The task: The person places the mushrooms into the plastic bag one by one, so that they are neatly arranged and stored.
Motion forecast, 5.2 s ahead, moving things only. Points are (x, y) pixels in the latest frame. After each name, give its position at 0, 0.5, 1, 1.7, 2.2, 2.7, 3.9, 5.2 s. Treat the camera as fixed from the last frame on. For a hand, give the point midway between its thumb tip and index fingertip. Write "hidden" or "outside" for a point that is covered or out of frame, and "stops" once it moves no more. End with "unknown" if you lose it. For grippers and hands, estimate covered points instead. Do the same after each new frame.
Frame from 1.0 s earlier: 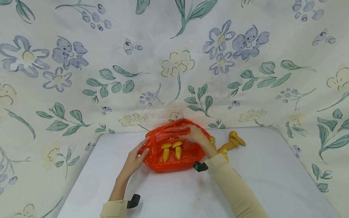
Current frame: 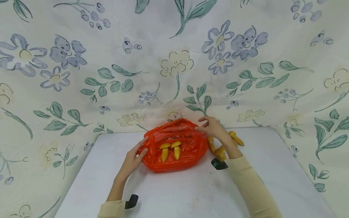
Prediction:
right hand: (188, 125) (199, 125) (208, 127) (219, 129) (225, 131) (225, 132) (225, 134) (229, 129)

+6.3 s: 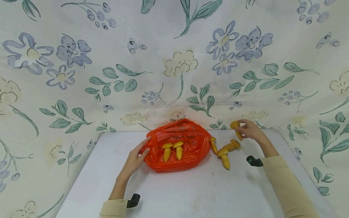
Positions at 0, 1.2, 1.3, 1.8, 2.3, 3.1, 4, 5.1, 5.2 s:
yellow mushroom: (237, 129) (227, 125) (226, 124) (220, 123) (214, 123) (203, 123) (194, 124) (189, 139) (189, 140)
right hand: (226, 125) (216, 120) (215, 120) (210, 119) (204, 118) (193, 119) (184, 119) (179, 134) (179, 134)

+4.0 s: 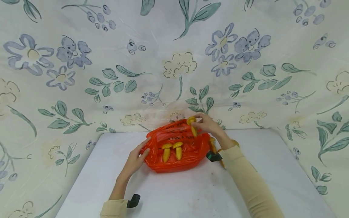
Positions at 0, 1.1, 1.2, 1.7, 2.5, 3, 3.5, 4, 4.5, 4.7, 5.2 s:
yellow mushroom: (193, 125) (188, 140) (188, 141) (188, 143) (188, 147) stops
right hand: (183, 120) (179, 135) (178, 136) (179, 138) (178, 142) (179, 143) (178, 143) (179, 143) (179, 139) (179, 138) (185, 132)

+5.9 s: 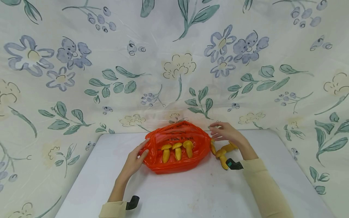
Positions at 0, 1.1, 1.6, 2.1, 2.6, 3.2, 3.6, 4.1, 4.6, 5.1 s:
right hand: (200, 128) (218, 135) (224, 140) (225, 142) (224, 142) (224, 140) (225, 140) (225, 140) (225, 138) (224, 136)

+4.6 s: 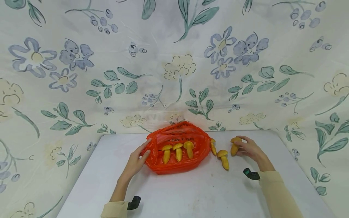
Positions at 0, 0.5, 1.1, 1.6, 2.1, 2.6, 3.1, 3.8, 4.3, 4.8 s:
yellow mushroom: (235, 146) (234, 145) (232, 142) (228, 139) (221, 135) (213, 132) (206, 131) (196, 136) (196, 140) (196, 144)
right hand: (226, 139) (224, 137) (222, 134) (218, 132) (211, 128) (203, 125) (196, 124) (186, 129) (185, 133) (185, 137)

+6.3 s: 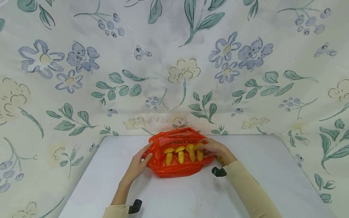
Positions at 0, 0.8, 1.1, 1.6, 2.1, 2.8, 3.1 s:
right hand: (189, 145) (191, 144) (192, 143) (197, 138) (204, 138) (213, 142) (217, 145)

